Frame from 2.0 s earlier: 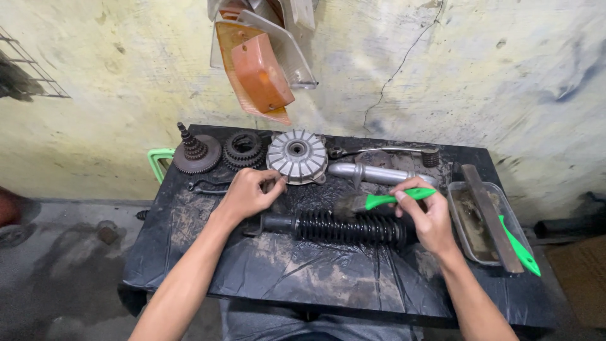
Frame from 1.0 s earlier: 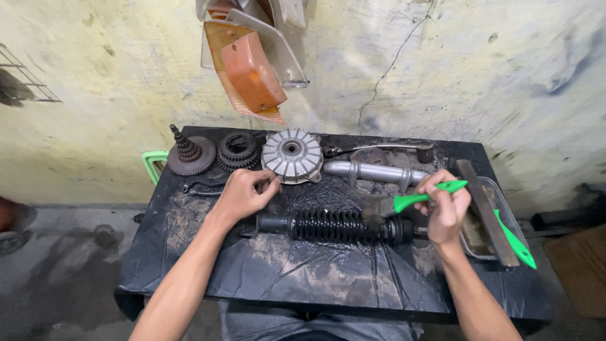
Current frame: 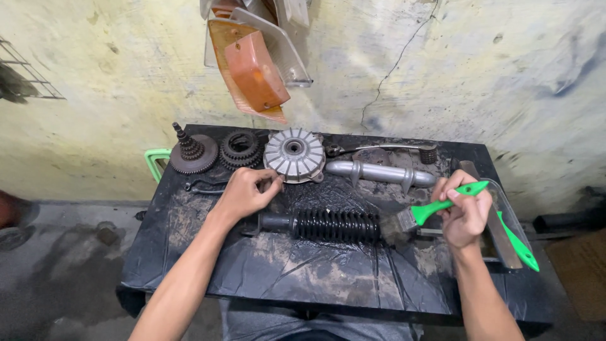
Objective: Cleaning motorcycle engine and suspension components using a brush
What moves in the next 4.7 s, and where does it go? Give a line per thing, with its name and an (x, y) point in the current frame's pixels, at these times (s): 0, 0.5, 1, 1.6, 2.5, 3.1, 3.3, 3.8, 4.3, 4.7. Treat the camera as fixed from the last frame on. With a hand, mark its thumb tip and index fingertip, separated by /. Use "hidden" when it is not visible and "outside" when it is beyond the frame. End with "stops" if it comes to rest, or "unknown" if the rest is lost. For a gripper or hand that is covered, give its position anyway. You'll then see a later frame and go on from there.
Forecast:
green-handled paintbrush: (429, 209) (423, 198) (418, 208) (424, 199) (436, 207) (429, 206) (432, 210) (432, 211) (398, 199) (383, 200)
right hand: (450, 191)/(445, 198) (447, 182)/(439, 190) (441, 186)/(435, 191) (446, 182)/(442, 188) (461, 185)/(460, 190) (460, 183)/(455, 187) (457, 182)/(451, 186) (458, 184)/(454, 190) (419, 185)/(414, 191) (404, 188)/(401, 190)

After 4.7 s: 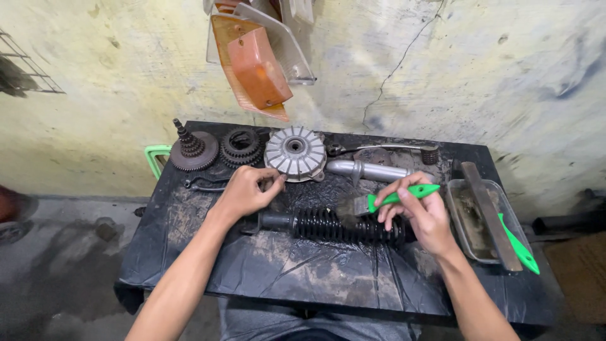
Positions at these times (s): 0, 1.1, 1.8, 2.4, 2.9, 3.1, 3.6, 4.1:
green-handled paintbrush: (383, 200) (382, 184) (340, 199) (341, 199) (342, 200) (338, 205) (331, 214) (359, 205)
right hand: (405, 188)/(402, 190) (386, 165)/(396, 162) (351, 196)/(358, 192) (352, 196)/(360, 195) (354, 197)/(362, 196) (349, 204)/(357, 203) (342, 210)/(349, 208) (369, 196)/(377, 195)

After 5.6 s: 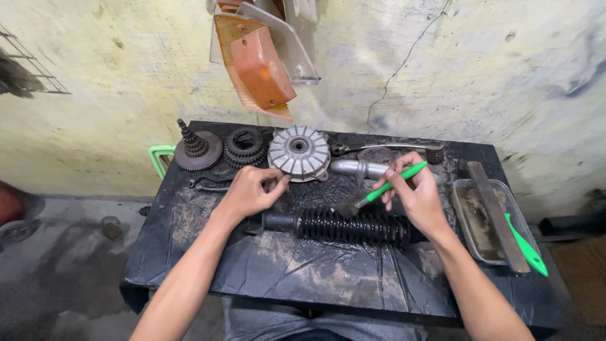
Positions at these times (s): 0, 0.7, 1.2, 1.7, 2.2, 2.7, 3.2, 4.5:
green-handled paintbrush: (381, 190) (360, 190) (368, 187) (367, 189) (366, 186) (367, 173) (360, 181) (371, 181)
right hand: (389, 171)/(396, 172) (372, 180)/(379, 175) (380, 174)/(390, 169) (377, 182)/(390, 177) (378, 182)/(388, 177) (378, 160)/(384, 151) (372, 171)/(377, 162) (380, 164)/(390, 158)

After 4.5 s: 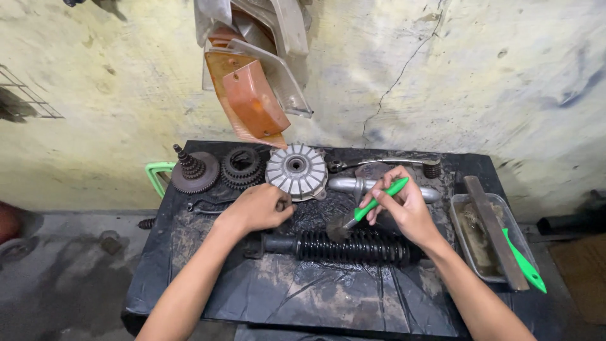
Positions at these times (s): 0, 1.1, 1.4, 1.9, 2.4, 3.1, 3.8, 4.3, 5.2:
green-handled paintbrush: (366, 208) (363, 212) (349, 215) (364, 216) (388, 212) (361, 212) (375, 212) (368, 211) (362, 211)
right hand: (374, 192)/(384, 185) (374, 199)/(382, 194) (362, 207)/(368, 203) (375, 202)/(383, 200) (396, 192)/(407, 189) (373, 200)/(379, 196) (388, 192)/(394, 187) (382, 193)/(384, 188) (374, 197)/(375, 191)

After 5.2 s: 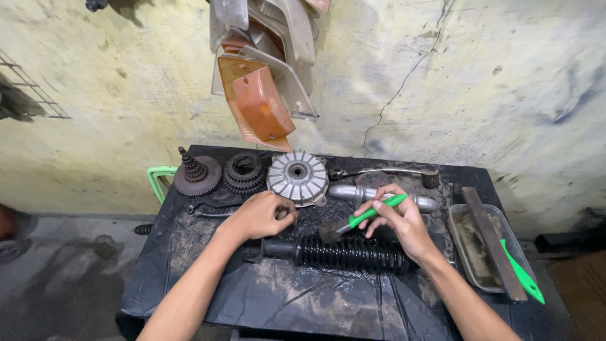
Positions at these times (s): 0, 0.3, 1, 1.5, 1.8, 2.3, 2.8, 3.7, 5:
left hand: (295, 216)/(289, 222) (298, 212)/(288, 214) (297, 214)/(296, 215) (297, 210)/(296, 214) (298, 209)/(294, 211) (299, 209)/(294, 211) (299, 212)/(295, 210) (298, 211)/(294, 210) (299, 213)/(307, 190)
right hand: (375, 202)/(376, 197) (382, 198)/(387, 195) (374, 202)/(373, 198) (389, 198)/(388, 193) (390, 198)/(391, 192) (381, 200)/(378, 193) (383, 198)/(380, 193) (385, 199)/(379, 193) (387, 202)/(384, 193)

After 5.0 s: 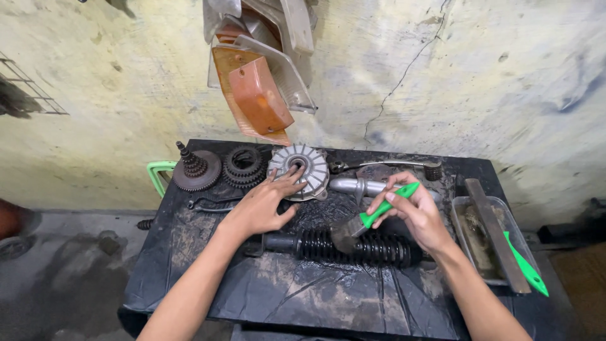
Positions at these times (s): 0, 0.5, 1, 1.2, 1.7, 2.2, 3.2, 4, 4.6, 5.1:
green-handled paintbrush: (373, 216) (354, 214) (369, 213) (367, 212) (355, 215) (353, 219) (374, 211) (376, 211) (371, 209) (371, 212)
right hand: (389, 195)/(386, 187) (367, 205)/(370, 202) (382, 196)/(385, 196) (380, 197)/(385, 195) (367, 206)/(370, 204) (367, 209)/(372, 207) (385, 193)/(391, 192) (386, 192)/(392, 192) (385, 192)/(388, 190) (383, 197)/(390, 193)

